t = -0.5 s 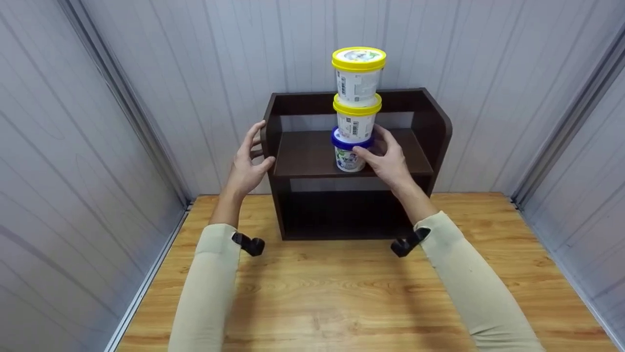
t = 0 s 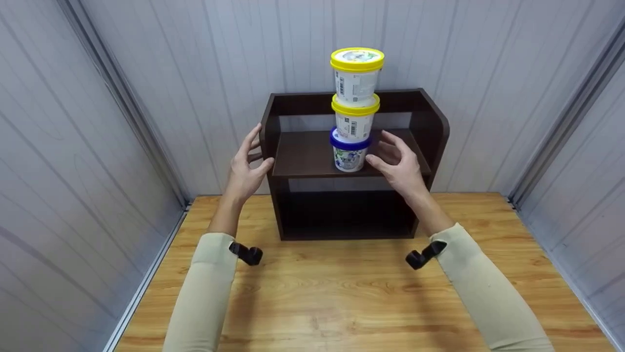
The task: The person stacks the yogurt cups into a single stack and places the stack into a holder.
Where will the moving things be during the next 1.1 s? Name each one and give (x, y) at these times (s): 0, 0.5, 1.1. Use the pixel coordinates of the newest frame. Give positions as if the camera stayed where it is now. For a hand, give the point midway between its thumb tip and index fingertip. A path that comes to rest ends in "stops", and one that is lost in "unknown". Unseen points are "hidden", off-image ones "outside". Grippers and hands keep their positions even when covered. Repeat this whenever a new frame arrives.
left hand: (264, 141) (264, 156) (266, 193)
right hand: (373, 143) (380, 157) (388, 190)

